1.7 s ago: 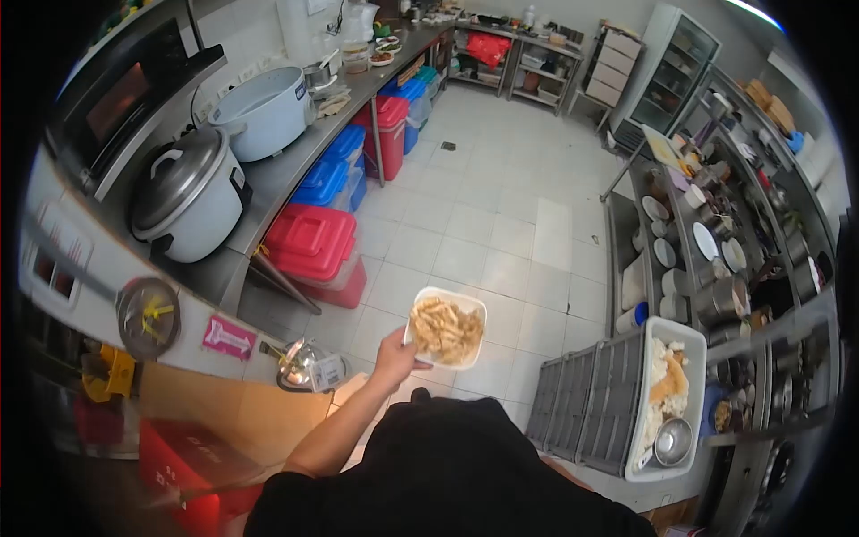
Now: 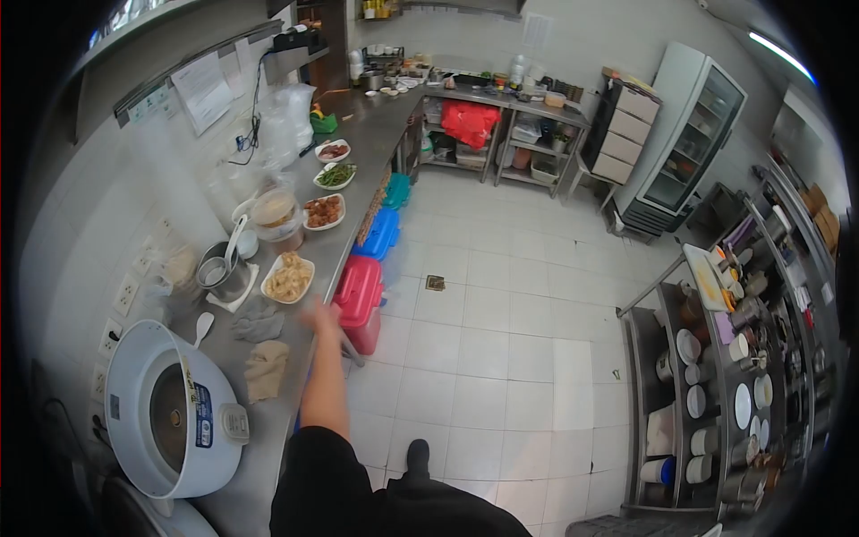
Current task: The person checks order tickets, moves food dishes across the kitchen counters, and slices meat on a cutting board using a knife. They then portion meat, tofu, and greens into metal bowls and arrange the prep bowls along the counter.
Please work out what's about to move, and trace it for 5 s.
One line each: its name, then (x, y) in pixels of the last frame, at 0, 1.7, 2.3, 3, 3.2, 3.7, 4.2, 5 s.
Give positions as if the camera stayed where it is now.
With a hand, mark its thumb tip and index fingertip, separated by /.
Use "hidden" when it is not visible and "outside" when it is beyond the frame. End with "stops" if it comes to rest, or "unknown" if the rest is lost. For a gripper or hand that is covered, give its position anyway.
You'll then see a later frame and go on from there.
right hand: outside/(552, 535) outside unknown

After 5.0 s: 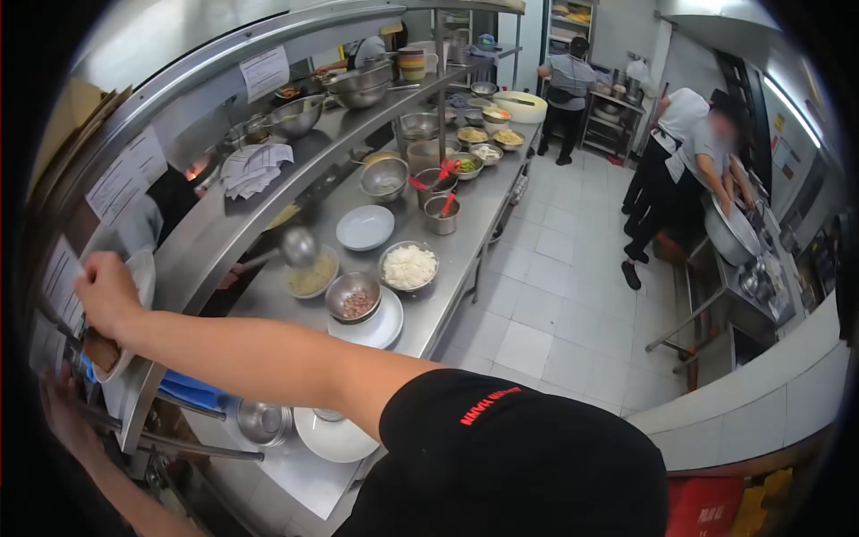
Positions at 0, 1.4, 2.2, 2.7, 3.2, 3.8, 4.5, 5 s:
white paper order ticket: (64, 282) (74, 272) hidden hidden hidden (45, 328) hidden hidden
left hand: (48, 372)/(46, 361) (71, 425)/(63, 401) (280, 425)/(279, 434) (307, 305)/(296, 316) unknown
right hand: (81, 276)/(89, 280) (57, 298)/(71, 295) (491, 388)/(487, 377) (573, 336)/(569, 331) unknown

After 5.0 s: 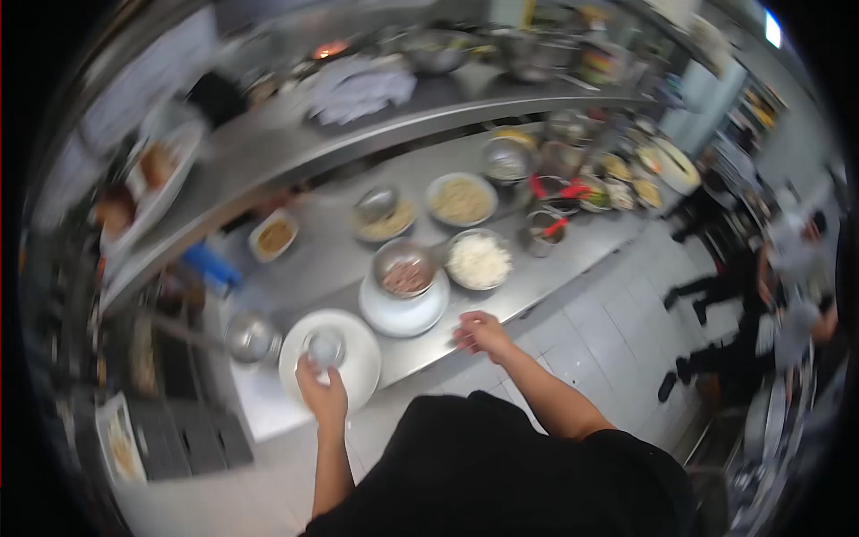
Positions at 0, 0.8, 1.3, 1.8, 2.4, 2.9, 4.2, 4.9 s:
metal bowl of diced meat: (404, 268) (400, 272) hidden hidden (432, 313) (406, 377) (408, 270) (408, 270)
white paper tub: hidden hidden hidden hidden (490, 319) (417, 286) stops
pale blue-white round plate: (404, 301) (404, 301) (404, 301) (404, 301) (404, 301) (404, 301) (542, 277) (544, 308)
left hand: (330, 366)/(305, 350) (399, 286)/(372, 304) unknown
right hand: (467, 314)/(463, 315) outside unknown

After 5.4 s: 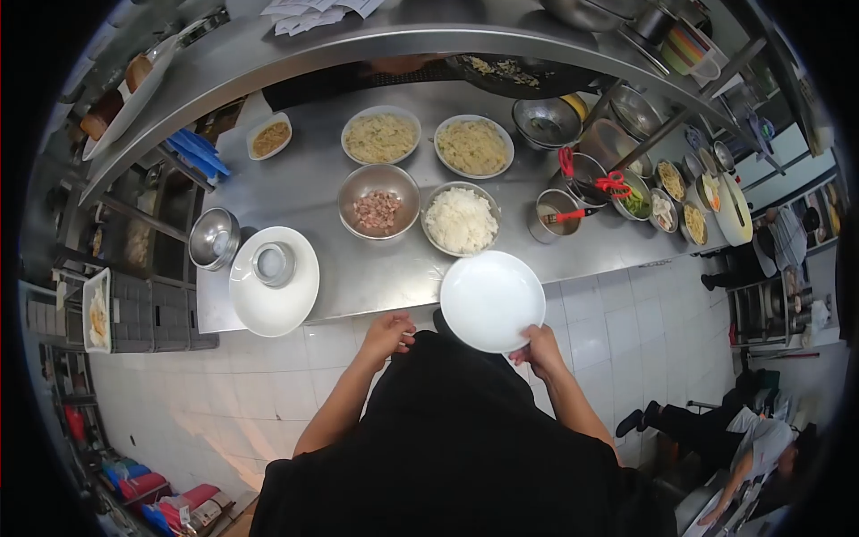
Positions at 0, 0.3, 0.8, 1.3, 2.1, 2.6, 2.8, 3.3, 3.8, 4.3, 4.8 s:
pale blue-white round plate: (493, 302) (506, 319) (523, 336) (441, 306) hidden hidden hidden hidden hidden hidden hidden
white bowl for noodles: (380, 137) (380, 137) (380, 137) (380, 137) (380, 137) (381, 138) (371, 140) (209, 209) (156, 422) (151, 464) (138, 482)
white bowl for noodles: (474, 146) (474, 146) (474, 146) (474, 146) (474, 146) (475, 147) (470, 142) (309, 210) (149, 322) (117, 390) (112, 425)
left hand: (409, 318)/(408, 313) (402, 323)/(401, 315) (359, 375)/(357, 370) (413, 370)/(416, 357) (314, 201)/(312, 190) (364, 154)/(374, 149) (350, 152)/(359, 149) (179, 247)/(191, 239) (156, 451)/(158, 440) (157, 481)/(157, 477) (142, 492)/(142, 490)
right hand: (527, 328)/(517, 329) (541, 345)/(532, 346) (538, 352)/(529, 360) (460, 299)/(456, 305) (461, 314)/(464, 326) (499, 158)/(492, 165) (497, 151)/(491, 155) (451, 105)/(442, 108) (159, 325)/(166, 321) (109, 374)/(114, 377) (103, 414)/(108, 416)

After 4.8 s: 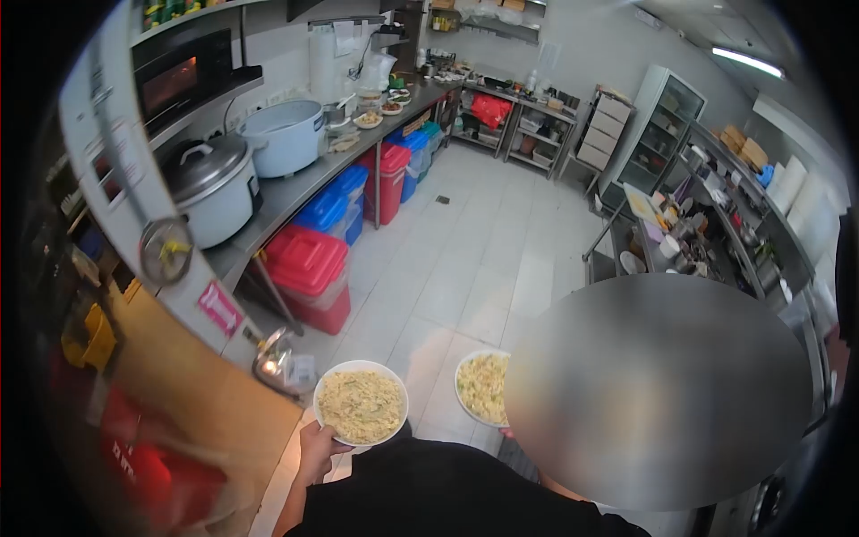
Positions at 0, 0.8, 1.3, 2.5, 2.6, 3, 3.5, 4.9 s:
white bowl for noodles: (361, 404) (444, 187) (427, 137) (429, 96) (427, 95) (419, 87) stops
white bowl for noodles: (489, 388) (514, 220) (472, 142) (429, 90) (428, 88) stops
curled printed order slip: hidden hidden hidden (393, 23) (393, 23) (393, 23) (396, 19) (482, 70)
left hand: (335, 425)/(342, 417) (429, 187)/(430, 190) (418, 134)/(418, 138) (428, 93)/(427, 95) (426, 92)/(425, 95) (417, 62)/(415, 65) (396, 16)/(390, 15) (486, 69)/(484, 69)
right hand: (520, 414)/(508, 409) (524, 223)/(520, 228) (481, 140)/(477, 143) (437, 84)/(435, 86) (437, 82)/(434, 85) (454, 83)/(452, 86) (477, 96)/(476, 99) (524, 41)/(524, 42)

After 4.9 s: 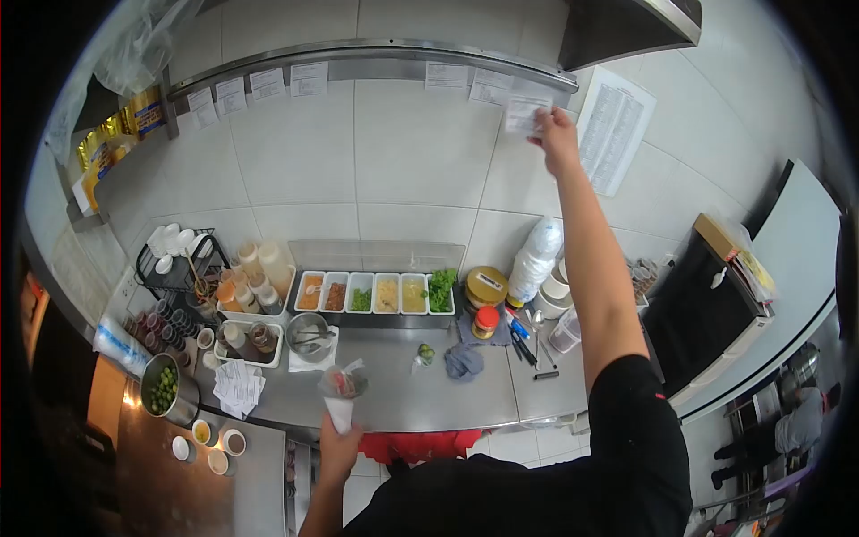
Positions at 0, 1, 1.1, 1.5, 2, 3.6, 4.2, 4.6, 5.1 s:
curled printed order slip: (338, 413) outside outside hidden hidden hidden hidden hidden hidden
left hand: (359, 425)/(347, 412) outside outside unknown
right hand: (534, 110)/(531, 116) outside outside unknown

